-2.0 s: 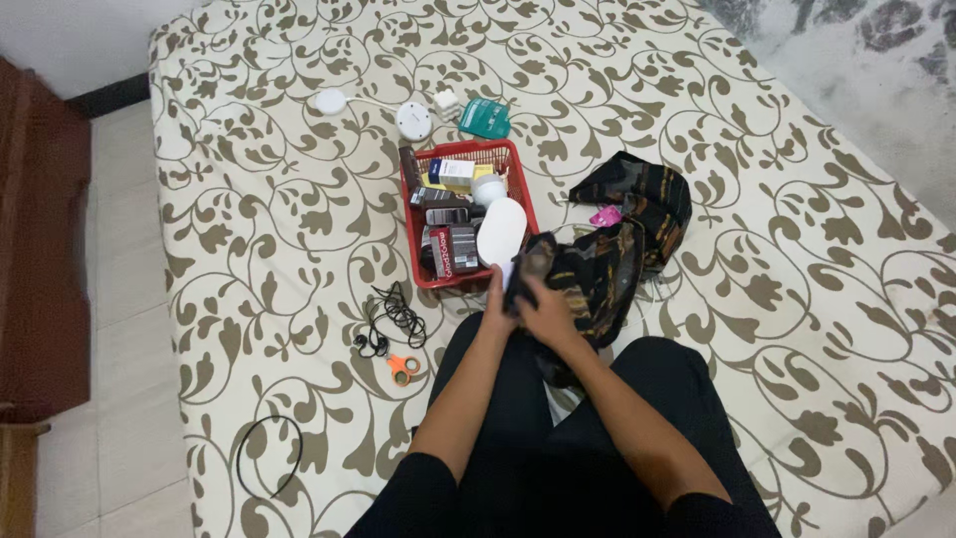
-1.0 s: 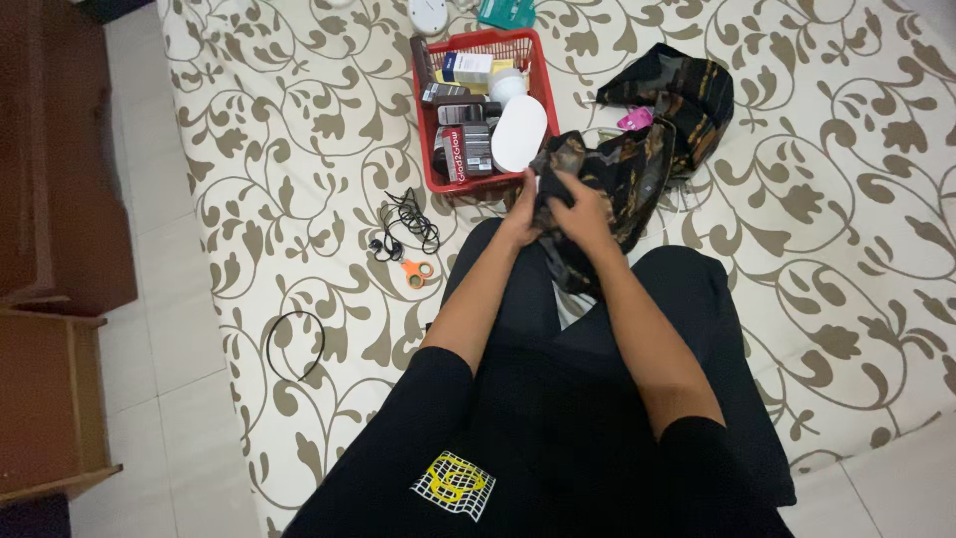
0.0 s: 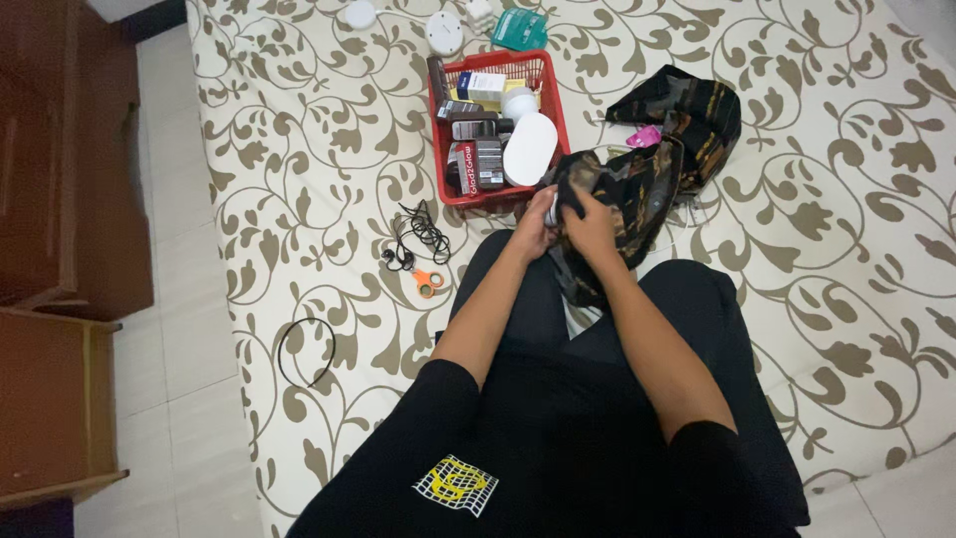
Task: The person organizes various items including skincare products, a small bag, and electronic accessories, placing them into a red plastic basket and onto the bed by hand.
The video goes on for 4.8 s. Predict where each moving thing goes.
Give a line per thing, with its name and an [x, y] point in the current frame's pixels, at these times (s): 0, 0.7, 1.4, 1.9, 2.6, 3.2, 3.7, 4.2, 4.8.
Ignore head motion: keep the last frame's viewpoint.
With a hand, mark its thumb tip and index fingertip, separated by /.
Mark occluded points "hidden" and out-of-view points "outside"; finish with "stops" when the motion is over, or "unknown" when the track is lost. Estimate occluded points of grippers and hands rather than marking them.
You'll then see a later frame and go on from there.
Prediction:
dark patterned cloth: [645, 182] [636, 182] [640, 171] [655, 176] [652, 191] [685, 187] [854, 169] [862, 244] [803, 257]
small white-lidded jar: [551, 209] [544, 204] [461, 176] [469, 174] [463, 189] stops
white cable: hidden hidden hidden hidden hidden hidden [685, 149] [685, 149] [629, 189]
left hand: [549, 189]/[562, 185] [525, 183]/[549, 179] [464, 172]/[451, 160] [487, 177]/[452, 154] [624, 257]/[638, 193] [673, 171]/[671, 149] [826, 116]/[833, 87] [781, 220]/[781, 196] [587, 185]/[592, 178]
right hand: [568, 206]/[571, 185] [567, 205]/[574, 181] [558, 205]/[563, 191] [564, 206]/[574, 188] [642, 245]/[647, 188] [677, 149]/[658, 146] [925, 109]/[917, 103] [792, 226]/[802, 217] [669, 221]/[701, 209]

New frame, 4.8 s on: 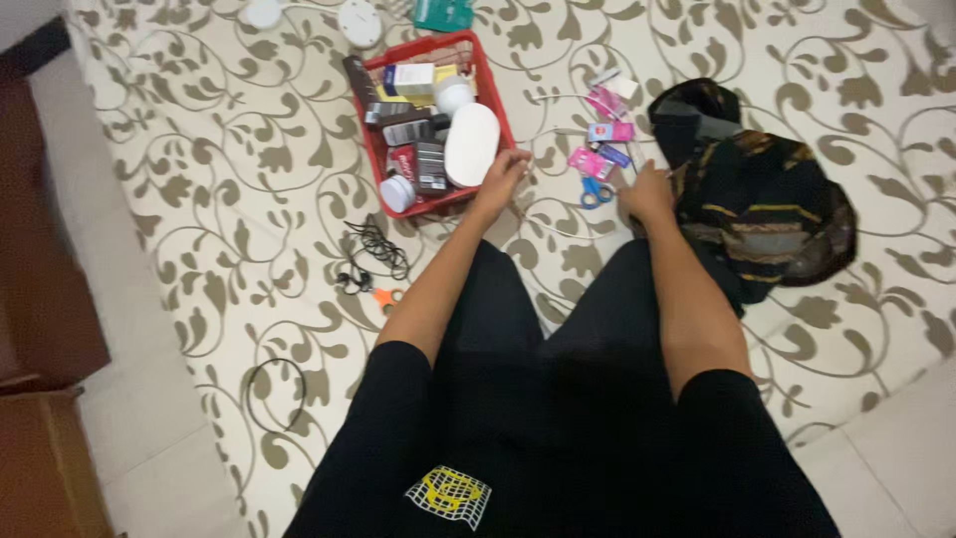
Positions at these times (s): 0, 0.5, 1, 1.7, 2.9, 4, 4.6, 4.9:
white cable: [550, 167] [535, 170] [528, 178] [551, 176] [479, 118] [414, 145] [415, 158] [412, 156]
left hand: [523, 163]/[528, 153] [522, 169]/[521, 155] [512, 168]/[492, 154] [531, 173]/[550, 162] [444, 123]/[440, 107] [379, 115]/[377, 117] [390, 135]/[367, 127] [448, 141]/[448, 131]
right hand: [614, 184]/[645, 166] [574, 121]/[582, 125] [617, 56]/[604, 39] [562, 176]/[571, 169] [561, 113]/[566, 117] [509, 121]/[502, 135] [476, 129]/[490, 109] [513, 128]/[506, 128]

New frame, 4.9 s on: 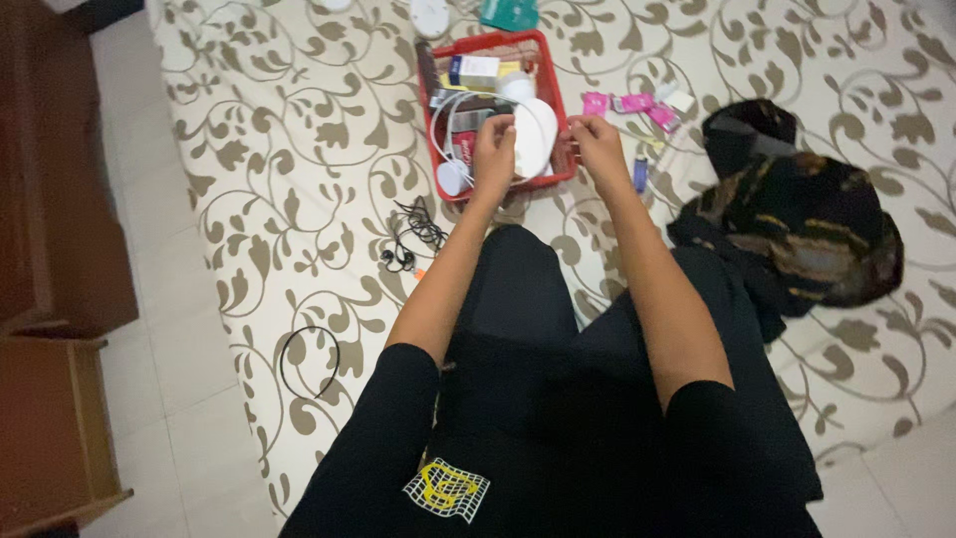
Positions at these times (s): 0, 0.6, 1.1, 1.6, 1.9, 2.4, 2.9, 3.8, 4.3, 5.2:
white cable: [485, 138] [511, 139] stops
pink sachet: [596, 105] [596, 105] [596, 105] [606, 144] [603, 146] hidden hidden [579, 178] stops
pink sachet: [663, 115] [663, 115] [655, 128] [647, 141] [656, 133] [645, 160] [643, 180] [640, 222] stops
small white packet: [677, 100] [677, 100] [677, 100] [677, 100] [677, 100] [650, 138] [623, 176] [662, 160] [589, 175] [569, 176]
left hand: [510, 129]/[511, 119] [618, 141]/[617, 130] [623, 161]/[595, 123] [600, 187]/[600, 171] [599, 194]/[599, 164] [610, 183]/[598, 152] [601, 188]/[603, 172] [562, 179]/[564, 165] [569, 178]/[592, 172] [570, 182]/[573, 163]
right hand: [576, 124]/[568, 124] [668, 149]/[666, 147] [640, 134]/[671, 108] [605, 183]/[614, 153] [610, 185]/[617, 163] [637, 142]/[664, 111] [606, 197]/[619, 170] [662, 177]/[665, 176] [602, 189]/[602, 189] [618, 154]/[622, 161]

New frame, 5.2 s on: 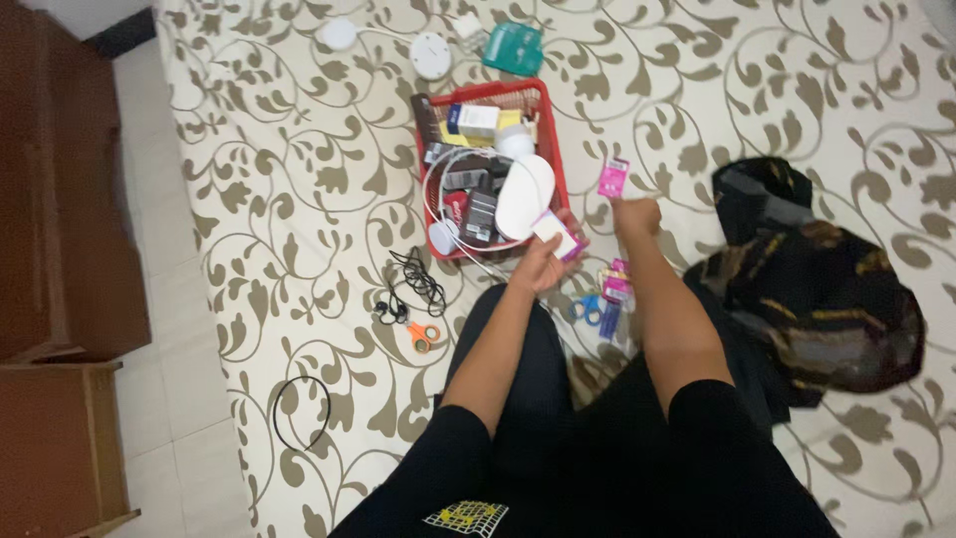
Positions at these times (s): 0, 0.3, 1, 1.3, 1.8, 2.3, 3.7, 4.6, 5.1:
pink sachet: [565, 242] [565, 241] [558, 249] [561, 258] [563, 257] [566, 259] [558, 245] [540, 134] [541, 126]
pink sachet: [612, 178] [615, 176] [590, 212] [551, 260] [551, 255] [555, 252] hidden hidden hidden
pink sachet: [617, 279] [617, 279] [617, 279] [617, 279] [617, 276] [616, 248] hidden hidden hidden
small white packet: [554, 233] [552, 232] [553, 256] [567, 263] [568, 258] [572, 258] hidden hidden hidden
left hand: [560, 234]/[565, 212] [558, 233]/[565, 213] [540, 228]/[561, 219] [564, 241]/[573, 222] [563, 243]/[568, 226] [566, 246]/[571, 225] [559, 239]/[564, 229] [498, 168]/[517, 159] [540, 203]/[556, 198]
right hand: [616, 198]/[622, 205] [621, 192]/[625, 196] [611, 228]/[614, 226] [568, 266]/[570, 265] [599, 284]/[614, 261] [632, 241]/[643, 226] [570, 261]/[571, 252] [540, 160]/[543, 150] [585, 200]/[589, 192]

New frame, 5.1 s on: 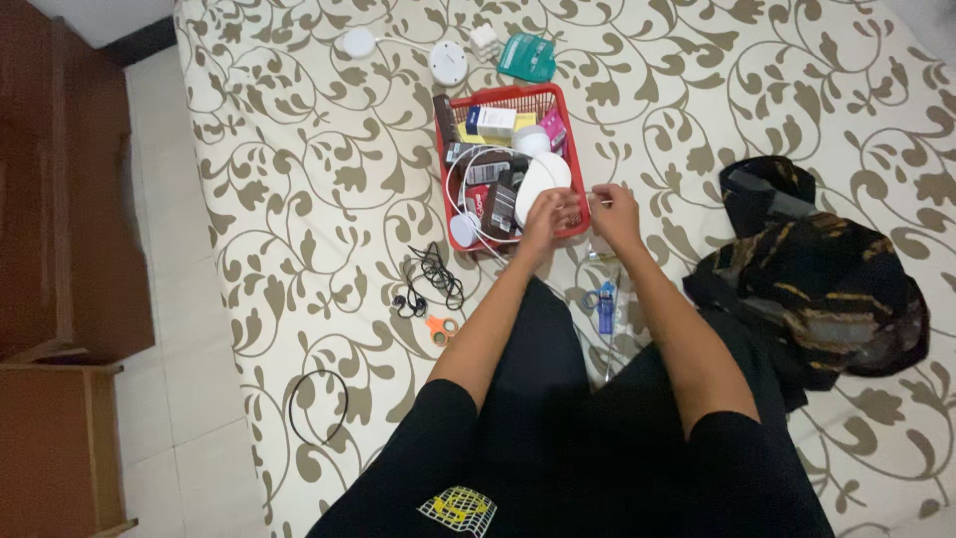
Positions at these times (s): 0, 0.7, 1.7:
blue lighter: [606, 314] [612, 253] [600, 219]
blue-handled scissors: [602, 294] [602, 294] [642, 229]
left hand: [554, 196]/[567, 194] [589, 236]/[596, 236] [591, 230]/[594, 243]
right hand: [594, 195]/[598, 189] [602, 275]/[622, 233] [625, 231]/[633, 238]

